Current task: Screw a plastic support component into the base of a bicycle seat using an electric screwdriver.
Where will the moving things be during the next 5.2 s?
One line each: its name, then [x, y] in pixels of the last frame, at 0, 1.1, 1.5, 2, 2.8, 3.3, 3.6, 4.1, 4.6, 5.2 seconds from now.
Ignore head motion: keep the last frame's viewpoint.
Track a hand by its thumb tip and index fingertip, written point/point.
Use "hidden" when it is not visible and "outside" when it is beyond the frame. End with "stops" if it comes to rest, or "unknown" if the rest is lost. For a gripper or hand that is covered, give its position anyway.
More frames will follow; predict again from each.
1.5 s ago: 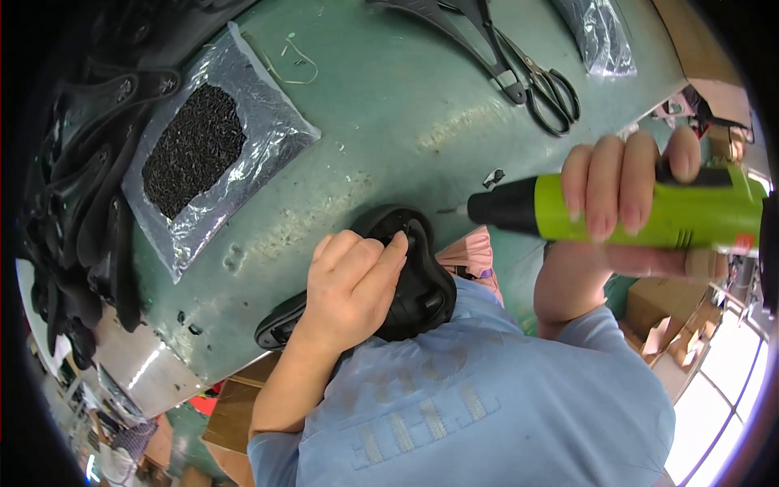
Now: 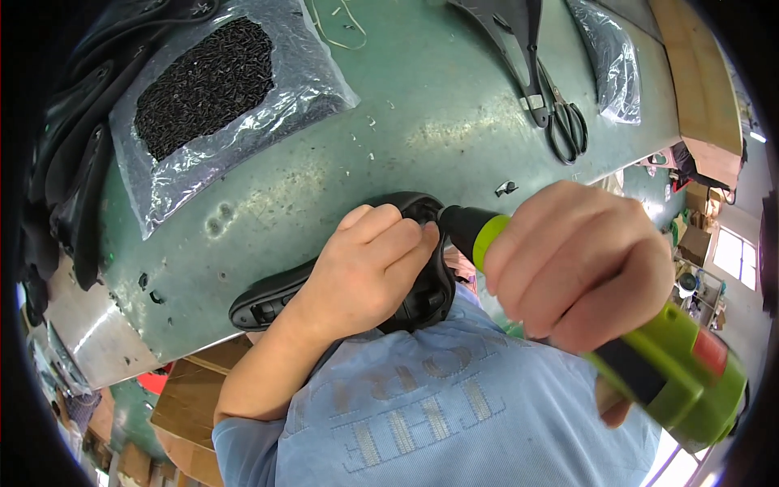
green electric screwdriver: [602, 323] [639, 291] [629, 275] [615, 246] [620, 274] [627, 170] [621, 170] [643, 248] [621, 350] [613, 369]
black bicycle seat with fitted support: [365, 270] [383, 268] [378, 268] [379, 267] [371, 259] [360, 248] [360, 248] [360, 248] [360, 248] [357, 241]
left hand: [416, 261]/[428, 232] [403, 187]/[402, 168] [399, 188]/[400, 171] [390, 193]/[402, 168] [382, 183]/[383, 156] [224, 88]/[213, 88] [196, 87]/[212, 78] [414, 222]/[417, 208] [423, 239]/[417, 191] [408, 302]/[411, 283]
right hand: [590, 400]/[574, 331] [682, 363]/[676, 285] [677, 350]/[651, 282] [659, 350]/[653, 223] [684, 351]/[664, 325] [619, 232]/[549, 92] [580, 206]/[542, 97] [719, 317]/[727, 226] [638, 422]/[667, 369] [608, 437]/[605, 347]

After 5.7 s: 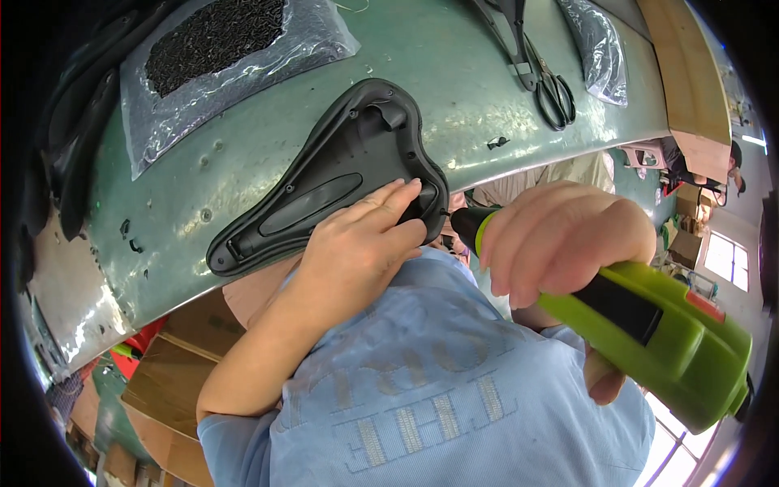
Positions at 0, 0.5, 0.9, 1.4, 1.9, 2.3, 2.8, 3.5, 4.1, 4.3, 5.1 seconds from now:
green electric screwdriver: [615, 310] [614, 295] [641, 179] [591, 82] [631, 168] [621, 217] [630, 244] [578, 356] [591, 141] [576, 114] [591, 168]
left hand: [405, 254]/[408, 228] [410, 254]/[414, 222] [391, 225]/[389, 204] [225, 31]/[213, 38] [371, 164]/[383, 189] [390, 174]/[394, 205] [383, 250]/[381, 221] [391, 246]/[388, 225] [266, 52]/[259, 47] [240, 50]/[225, 53] [279, 202]/[312, 227]
right hand: [537, 380]/[505, 285] [611, 385]/[580, 332] [682, 269]/[653, 133] [564, 112]/[514, 40] [744, 241]/[728, 140] [723, 312]/[732, 212] [707, 352]/[700, 230] [603, 452]/[535, 369] [632, 277]/[503, 61] [602, 243]/[467, 54] unknown

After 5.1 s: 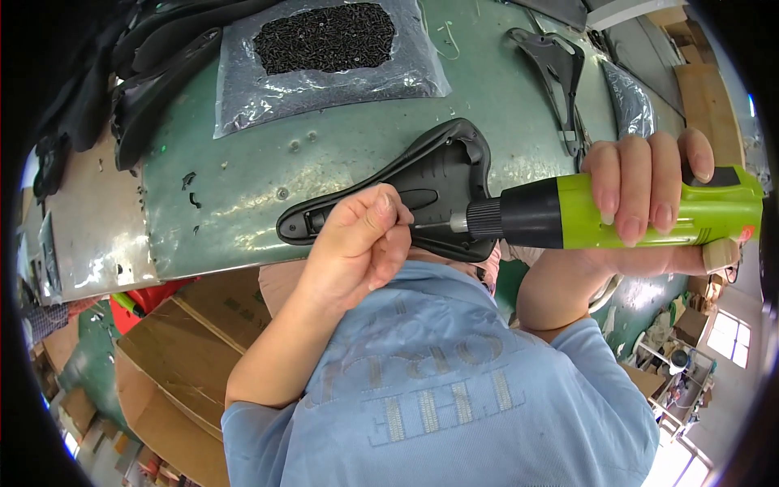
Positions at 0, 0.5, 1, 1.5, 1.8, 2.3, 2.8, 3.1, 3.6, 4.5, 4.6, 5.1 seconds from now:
green electric screwdriver: [615, 209] [575, 296] [553, 246] [497, 303] [498, 291] [579, 179] [594, 198] [596, 143] [593, 167] [545, 166] [525, 173] [483, 194]
black bicycle seat with fitted support: [411, 197] [411, 197] [400, 198] [387, 200] [381, 197] [402, 196] [402, 196] [402, 196] [402, 196] [404, 203] stops
left hand: [381, 194]/[398, 224] [386, 184]/[411, 204] [377, 233]/[374, 224] [381, 226]/[371, 232] [376, 229]/[371, 233] [332, 58]/[324, 47] [319, 39]/[311, 37] [337, 74]/[350, 59] [361, 167]/[383, 186] [357, 188]/[353, 177] [360, 185]/[357, 177] [364, 186]/[353, 187]
right hand: [730, 283]/[710, 177] [634, 400]/[640, 347] [626, 355]/[500, 186] [517, 417]/[377, 301] [539, 394]/[400, 262] [583, 265]/[509, 117] [570, 297]/[501, 141] [646, 216]/[551, 97] [733, 265]/[703, 122] [645, 302]/[503, 95] [589, 313]/[457, 112] [530, 357]/[414, 143]

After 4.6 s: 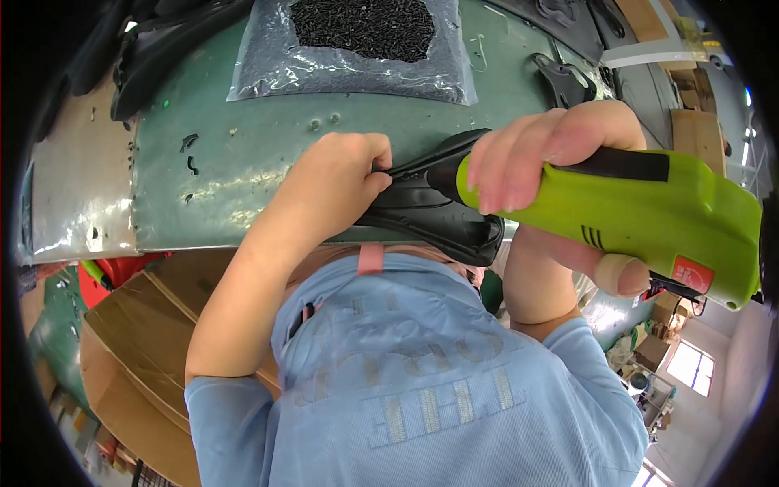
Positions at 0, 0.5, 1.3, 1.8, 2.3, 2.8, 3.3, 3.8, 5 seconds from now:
green electric screwdriver: [602, 201] [573, 211] [565, 168] [640, 200] [634, 198] [626, 206] [672, 190] [665, 160] [675, 207]
black bicycle seat with fitted support: [416, 203] [413, 204] [410, 202] [425, 203] [425, 203] [425, 203] [428, 205] [428, 206] [217, 184]
left hand: [379, 177]/[376, 168] [382, 178]/[371, 178] [384, 167]/[379, 171] [406, 155]/[408, 153] [450, 160]/[454, 161] [467, 172]/[461, 168] [451, 157]/[449, 132] [456, 155]/[454, 137] [136, 142]/[137, 118]
right hand: [627, 312]/[559, 138] [582, 348]/[524, 154] [536, 315]/[438, 136] [710, 299]/[716, 202] [704, 256]/[697, 170] [691, 258]/[678, 186] [703, 274]/[689, 154] [689, 272]/[641, 124] [691, 278]/[691, 185]

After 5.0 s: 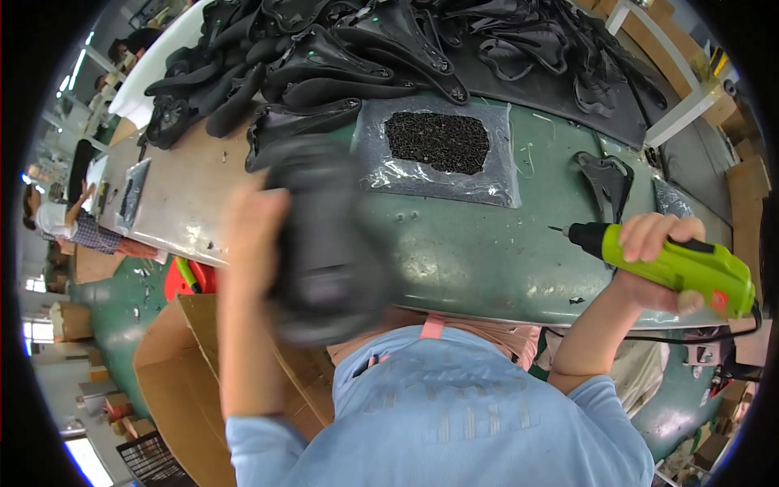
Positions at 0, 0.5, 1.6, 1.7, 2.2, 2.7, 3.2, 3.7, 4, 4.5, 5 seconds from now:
green electric screwdriver: [667, 258] [620, 226] [629, 206] [629, 207] [636, 232] [638, 217] [630, 217] [659, 262] [660, 268] [587, 248] [558, 259]
black plastic seat support: hidden hidden hidden hidden [583, 79] [534, 72] [318, 153] [312, 156] [275, 121] [485, 260] [483, 260]
black plastic seat support with slot: hidden hidden hidden hidden [586, 80] [536, 68] [326, 147] [326, 154] [318, 157] stops
left hand: [273, 198]/[273, 181] [133, 345]/[139, 340] [461, 232]/[495, 199] [476, 213]/[497, 190] [562, 86]/[578, 87] [556, 56]/[550, 47] [348, 173]/[342, 153] [298, 198]/[286, 170] [261, 179]/[261, 158] [444, 303]/[460, 249] [481, 324]/[506, 277]
right hand: [694, 324]/[680, 232] [616, 249]/[594, 208] [619, 204]/[605, 185] [620, 205]/[603, 186] [625, 237]/[607, 203] [636, 226]/[615, 193] [642, 218]/[624, 187] [676, 275]/[660, 230] [672, 277]/[655, 240] [580, 245]/[565, 240] [557, 253]/[537, 253]

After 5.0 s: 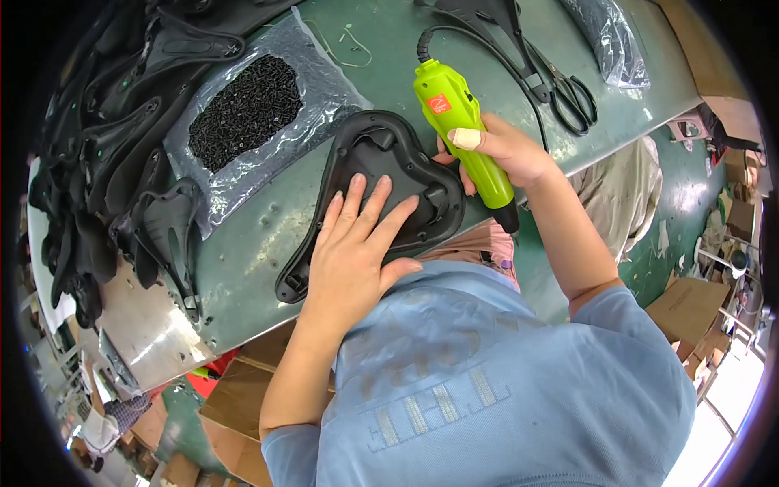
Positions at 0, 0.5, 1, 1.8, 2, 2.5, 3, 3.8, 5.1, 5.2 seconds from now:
green electric screwdriver: [464, 136] [573, 94] [519, 90] [518, 92] [512, 95] [515, 95] [511, 99] [542, 107] [501, 165] [495, 165]
black bicycle seat with green dot: [369, 205] [368, 203] [369, 206] [369, 207] [370, 207] [375, 204] [376, 204] [375, 204] [354, 215] [346, 219]
black plastic seat support: [371, 201] [386, 186] [400, 184] [395, 185] [395, 185] [397, 184] [395, 186] [390, 188] [344, 216] [333, 224]
left hand: [418, 268]/[411, 202] [415, 272]/[409, 215] [409, 244]/[400, 207] [407, 248]/[398, 211] [407, 250]/[398, 214] [408, 249]/[397, 216] [407, 251]/[397, 217] [405, 240]/[401, 214] [385, 256]/[399, 229] [354, 229]/[359, 216]
right hand: [454, 137]/[437, 140] [600, 71]/[549, 60] [564, 62]/[532, 58] [562, 67]/[529, 63] [551, 67]/[520, 65] [563, 76]/[526, 67] [548, 70]/[514, 67] [594, 109]/[553, 77] [502, 262]/[411, 129] [502, 265]/[411, 129]

